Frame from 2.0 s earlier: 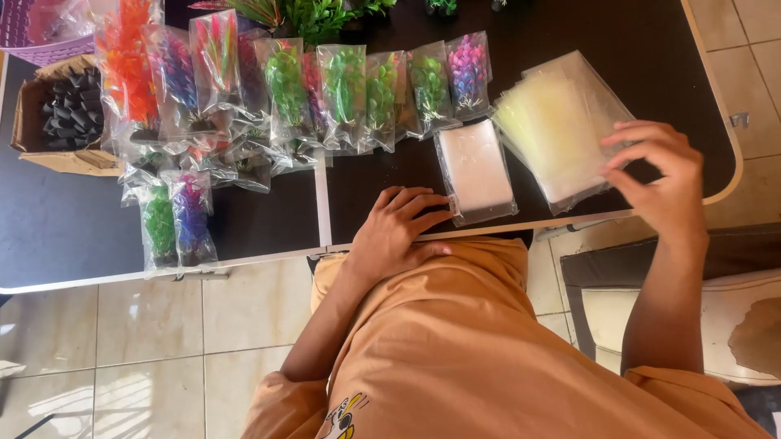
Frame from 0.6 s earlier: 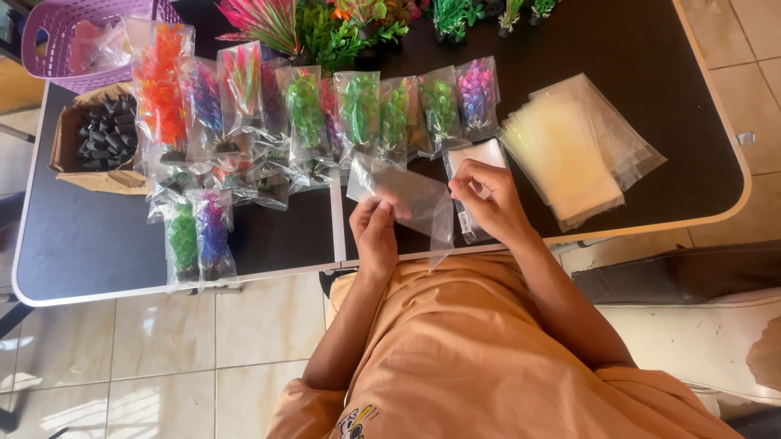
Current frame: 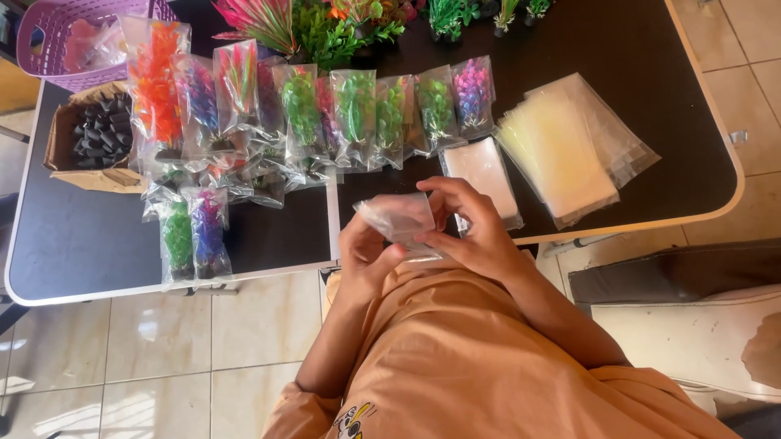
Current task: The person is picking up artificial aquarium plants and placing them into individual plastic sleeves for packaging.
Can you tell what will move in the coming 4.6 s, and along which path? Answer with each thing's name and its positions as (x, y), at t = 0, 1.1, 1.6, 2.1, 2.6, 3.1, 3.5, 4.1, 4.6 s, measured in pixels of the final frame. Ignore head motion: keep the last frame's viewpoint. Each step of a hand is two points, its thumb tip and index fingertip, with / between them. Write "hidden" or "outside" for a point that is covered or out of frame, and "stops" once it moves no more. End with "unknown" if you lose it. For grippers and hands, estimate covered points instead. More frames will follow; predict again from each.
clear plastic sleeve: (398, 223) (341, 201) (344, 201) (344, 204) (346, 207) (346, 212) (349, 210) (347, 211) (346, 218)
left hand: (413, 250)/(411, 208) (395, 188)/(395, 191) (396, 189)/(397, 192) (398, 192)/(396, 197) (396, 192)/(391, 199) (394, 191)/(395, 196) (403, 196)/(408, 196) (388, 197)/(398, 198) (405, 194)/(406, 180)
right hand: (417, 240)/(421, 182) (424, 194)/(425, 183) (416, 200)/(417, 189) (418, 199)/(415, 200) (417, 198)/(417, 193) (419, 196)/(418, 196) (424, 193)/(420, 195) (414, 207)/(417, 194) (406, 215)/(399, 193)

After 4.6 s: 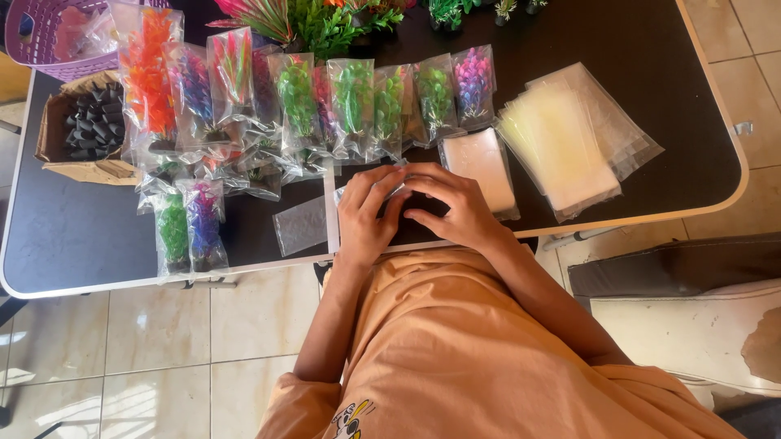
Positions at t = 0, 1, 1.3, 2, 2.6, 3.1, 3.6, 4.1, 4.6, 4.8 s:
small dark green artificial plant: (439, 11) (439, 11) (439, 11) (439, 11) outside (426, 36) (431, 157) (425, 174) (423, 172) (425, 167)
left hand: (404, 186)/(405, 171) (406, 204)/(407, 168) (396, 209)/(407, 171) (420, 219)/(404, 169) (420, 219)/(401, 168) (417, 220)/(395, 162) (410, 203)/(385, 156) (419, 213)/(391, 161) stops
right hand: (406, 207)/(398, 185) (407, 221)/(394, 207) (409, 232)/(399, 220) (428, 75)/(415, 77) (458, 11)/(453, 2) (434, 40)/(415, 23) (414, 165)/(411, 149) (410, 178)/(407, 171) (408, 177)/(404, 173) (411, 168)/(415, 167)

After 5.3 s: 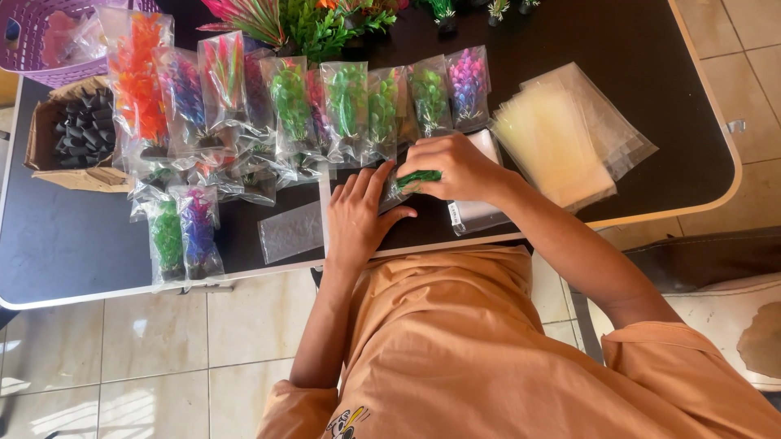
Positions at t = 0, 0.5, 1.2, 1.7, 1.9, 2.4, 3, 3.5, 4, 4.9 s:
left hand: (417, 214)/(390, 163) (408, 204)/(382, 161) (401, 198)/(381, 167) stops
right hand: (398, 186)/(396, 181) (401, 181)/(394, 169) (411, 176)/(409, 168) (407, 173)/(406, 168) (409, 171)/(408, 167) (412, 188)/(392, 164) (412, 178)/(407, 175) (416, 184)/(397, 164) (416, 178)/(403, 171) (404, 182)/(396, 173)

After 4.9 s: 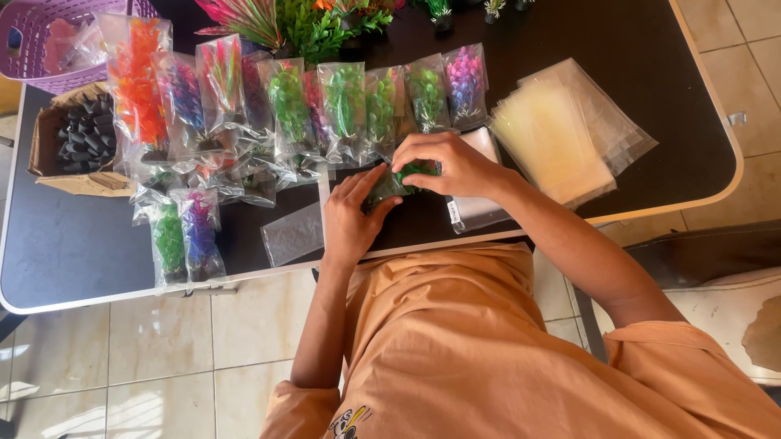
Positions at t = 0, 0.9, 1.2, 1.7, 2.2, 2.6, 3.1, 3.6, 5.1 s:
small dark green artificial plant: (400, 179) (394, 179) (391, 182) (392, 180) (389, 183) (389, 185) (389, 187) (386, 189) (384, 193)

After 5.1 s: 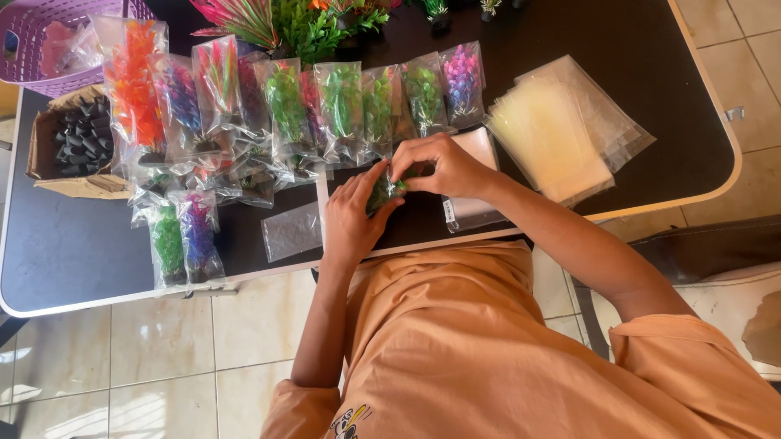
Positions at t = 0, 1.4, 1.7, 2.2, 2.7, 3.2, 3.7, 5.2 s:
clear plastic sleeve: (336, 217) (346, 214) (360, 201) (372, 167) (365, 136) (389, 146) (396, 81) (397, 122)
small dark green artificial plant: (382, 193) (381, 194) (383, 185) (377, 162) (372, 139) (398, 177) (399, 140) (404, 156)
left hand: (403, 199)/(385, 162) (416, 188)/(398, 148) (414, 182)/(397, 144) (390, 153)/(371, 100) (370, 126)/(368, 66) (384, 92)/(401, 54) (388, 120)/(358, 29) (385, 127)/(359, 94)
right hand: (393, 188)/(388, 182) (400, 179)/(395, 185) (433, 151)/(407, 143) (431, 125)/(416, 118) (419, 138)/(406, 133) (414, 204)/(386, 169) (403, 175)/(395, 148) (418, 140)/(430, 134)

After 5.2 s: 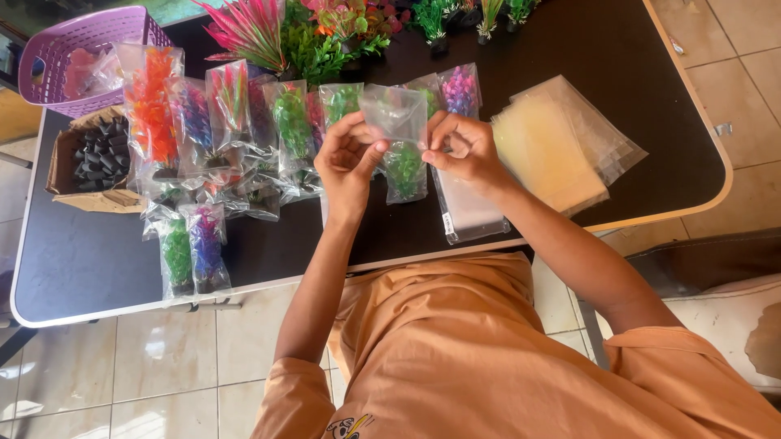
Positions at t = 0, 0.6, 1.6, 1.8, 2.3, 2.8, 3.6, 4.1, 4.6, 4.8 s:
clear plastic sleeve: (399, 138) (400, 133) (404, 132) (407, 133) (404, 128) (406, 134) (409, 133) (406, 127) (410, 125) (412, 123)
left hand: (388, 142)/(363, 112) (390, 145)/(380, 130) (393, 146)/(381, 132) (396, 148)/(385, 133) (390, 146)/(379, 131) (392, 146)/(378, 130) (393, 152)/(382, 140) (392, 149)/(378, 133) (399, 149)/(384, 126) (396, 146)/(382, 124)
right hand: (419, 154)/(430, 149) (426, 149)/(421, 137) (426, 147)/(421, 143) (419, 157)/(419, 145) (427, 140)/(426, 129) (422, 149)/(426, 145) (434, 143)/(438, 138) (434, 135)/(445, 128) (431, 138)/(442, 122) (433, 137)/(443, 122)

